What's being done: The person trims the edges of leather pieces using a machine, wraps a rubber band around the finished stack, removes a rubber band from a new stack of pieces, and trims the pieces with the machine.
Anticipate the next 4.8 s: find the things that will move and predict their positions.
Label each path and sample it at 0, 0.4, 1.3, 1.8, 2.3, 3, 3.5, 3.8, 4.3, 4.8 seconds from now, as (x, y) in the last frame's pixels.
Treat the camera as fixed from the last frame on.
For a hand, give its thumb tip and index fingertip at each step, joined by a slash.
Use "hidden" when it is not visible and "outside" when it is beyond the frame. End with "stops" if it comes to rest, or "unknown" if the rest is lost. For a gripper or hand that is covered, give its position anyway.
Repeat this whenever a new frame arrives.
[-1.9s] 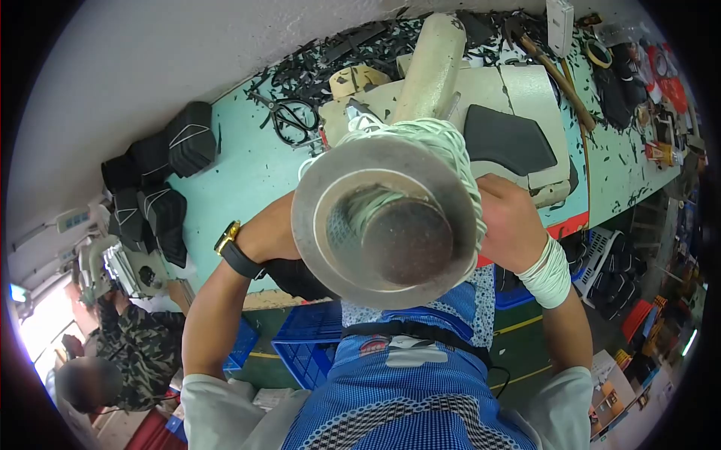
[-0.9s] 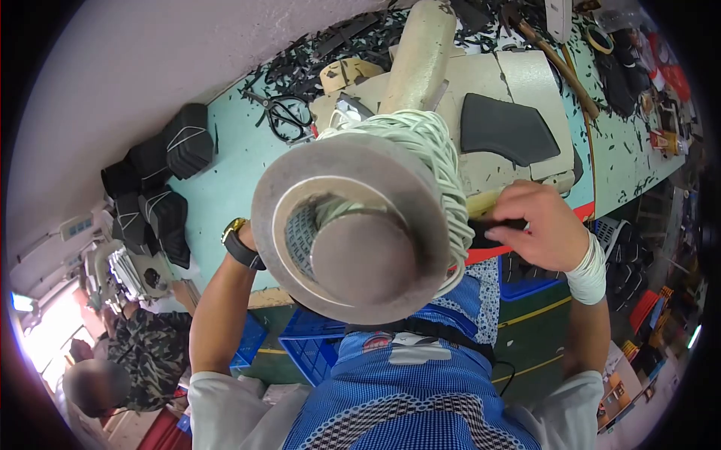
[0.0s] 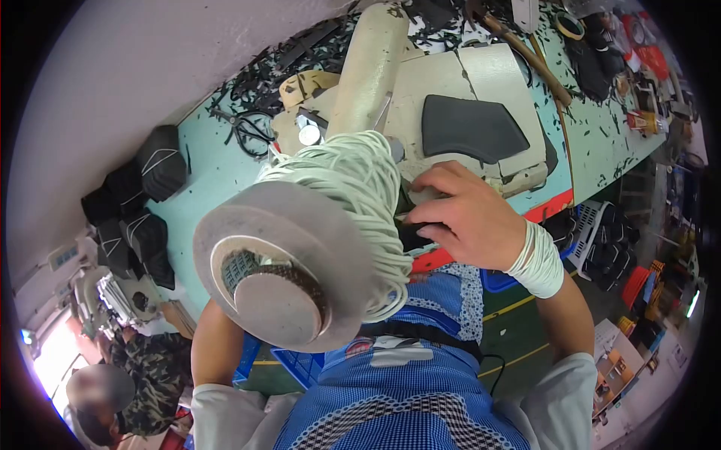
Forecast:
thin bunch of black leather pieces: hidden hidden (406, 317) (396, 306) (345, 283) (370, 288) (363, 285) (360, 284) (356, 282) (366, 293)
black leather piece: (412, 225) (439, 194) (489, 130) (489, 130) hidden hidden hidden hidden hidden hidden
black leather piece: hidden hidden hidden hidden hidden hidden hidden (451, 244) (496, 126) (496, 126)
left hand: (287, 241)/(305, 206) (264, 218)/(284, 197) (352, 306)/(357, 296) (356, 305)/(359, 291) (319, 278)/(318, 265) (353, 255)/(354, 249) (313, 258)/(311, 214) (308, 293)/(314, 264) (339, 309)/(334, 287) (348, 294)/(351, 269)
right hand: (431, 233)/(419, 218) (430, 227)/(416, 216) (410, 343)/(396, 297) (409, 340)/(415, 292) (510, 173)/(509, 162) (397, 272)/(397, 251) (378, 231)/(383, 205) (494, 241)/(488, 224) (474, 261)/(468, 251) (397, 291)/(407, 250)

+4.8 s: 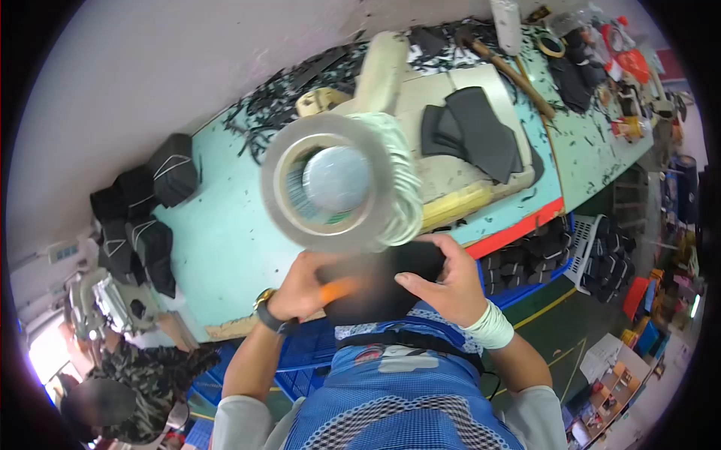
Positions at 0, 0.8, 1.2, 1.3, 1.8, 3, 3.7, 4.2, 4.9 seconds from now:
thin bunch of black leather pieces: (374, 283) (343, 312) (382, 253) (371, 268) (363, 274) hidden (350, 289) (361, 291) (355, 293)
black leather piece: hidden (446, 218) (419, 220) (417, 225) (414, 230) (424, 253) (461, 123) (490, 129) hidden
left hand: (357, 283)/(360, 261) (277, 216)/(292, 198) (267, 212)/(275, 187) (338, 239)/(329, 180) (344, 248)/(336, 221) (339, 227)/(333, 234) (277, 224)/(296, 203) (275, 213)/(291, 201) (324, 294)/(323, 246)
right hand: (403, 281)/(411, 243) (446, 219)/(440, 207) (419, 210)/(414, 206) (421, 211)/(417, 205) (417, 207)/(407, 199) (419, 222)/(408, 210) (469, 153)/(447, 110) (437, 215)/(430, 210) (498, 161)/(499, 154)

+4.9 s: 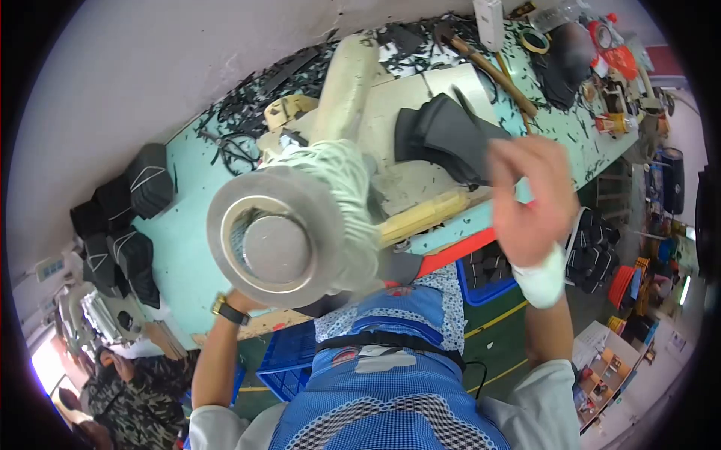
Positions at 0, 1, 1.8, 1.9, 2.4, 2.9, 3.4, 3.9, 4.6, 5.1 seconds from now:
thin bunch of black leather pieces: (332, 301) (323, 333) (398, 330) (397, 319) (307, 302) (302, 311) (312, 310) (315, 309) (324, 302) (330, 297)
black leather piece: hidden hidden hidden hidden hidden hidden hidden (390, 224) (463, 124) (465, 122)
left hand: (301, 304)/(299, 255) (296, 334)/(302, 318) (393, 332)/(384, 314) (383, 329)/(376, 315) (292, 262)/(294, 226) (268, 281)/(253, 225) (307, 270)/(293, 211) (289, 264)/(280, 216) unknown
right hand: (472, 175)/(473, 169) (353, 374)/(349, 359) (420, 330)/(401, 310) (421, 323)/(405, 305) (413, 243)/(409, 228) (415, 244)/(415, 238) (383, 234)/(373, 227) (386, 231)/(369, 217) (489, 161)/(490, 129) (404, 229)/(394, 208)

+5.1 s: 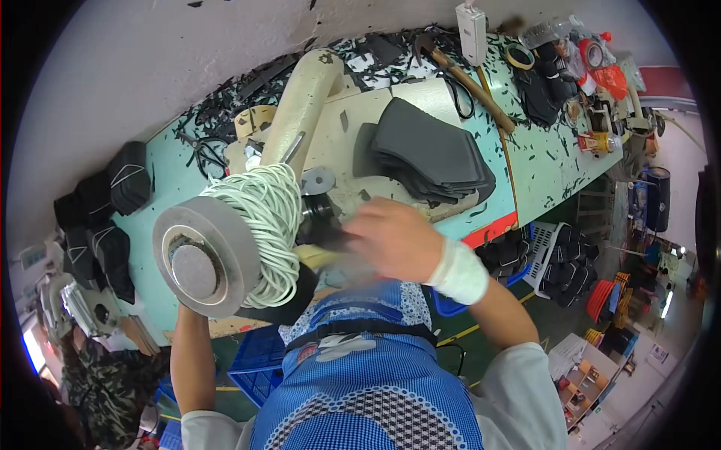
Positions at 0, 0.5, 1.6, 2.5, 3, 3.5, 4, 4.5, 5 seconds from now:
stack of black leather pieces: (424, 152) (424, 152) (424, 152) (381, 312) (297, 311) (234, 384) (220, 359) (173, 312) (145, 300)
left hand: (182, 243)/(199, 226) (190, 253)/(204, 231) (330, 303)/(339, 298) (337, 336)/(354, 292) (249, 319)/(273, 288) (199, 364)/(236, 355) (200, 393)/(191, 336) (143, 338)/(112, 324) (180, 410)/(181, 403)
right hand: (358, 244)/(349, 223) (356, 259)/(349, 248) (452, 179)/(453, 168) (462, 169)/(478, 149) (505, 198)/(516, 172) (246, 406)/(200, 408) (220, 408)/(211, 350) (164, 356)/(158, 302) (139, 344)/(136, 278)

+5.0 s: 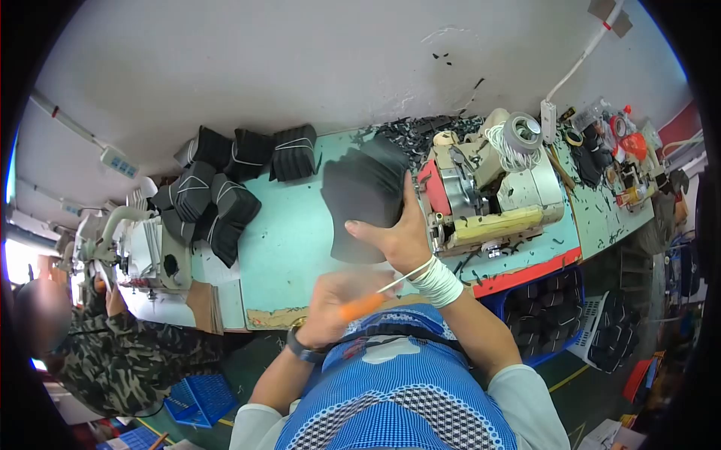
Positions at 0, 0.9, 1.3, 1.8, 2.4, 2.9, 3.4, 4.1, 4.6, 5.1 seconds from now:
stack of black leather pieces: (364, 202) (353, 306) (261, 295) (403, 314) (398, 296) (326, 394) hidden hidden hidden hidden
white rubber band: (406, 277) (372, 344) (304, 312) (393, 292) (399, 313) hidden hidden hidden hidden hidden
left hand: (382, 298)/(380, 297) (369, 371)/(336, 284) (275, 299)/(322, 262) (383, 376)/(361, 291) (380, 303)/(385, 287) (305, 388)/(308, 385) (484, 281)/(478, 261) (482, 307)/(457, 286) (493, 275)/(486, 260) (394, 276)/(375, 280)
right hand: (354, 224)/(392, 169) (369, 363)/(382, 277) (454, 260)/(452, 247) (427, 238)/(449, 245) (418, 313)/(443, 329) (531, 258)/(536, 249) (511, 312)/(509, 304) (544, 228)/(536, 213) (545, 228)/(538, 216) (549, 197)/(544, 220)

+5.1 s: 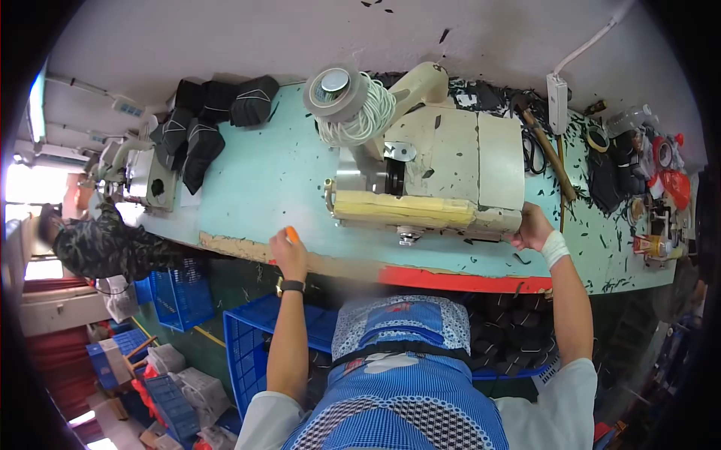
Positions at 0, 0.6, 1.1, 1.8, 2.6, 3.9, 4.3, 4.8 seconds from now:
left hand: (297, 231)/(284, 230) (322, 233)/(295, 225) (320, 235)/(294, 227) unknown
right hand: (519, 199)/(505, 226) (500, 241)/(514, 219) (506, 233)/(518, 221) (507, 244)/(524, 220) (510, 238)/(512, 214) (504, 250)/(503, 222) (509, 242)/(498, 217) (505, 246)/(495, 222)

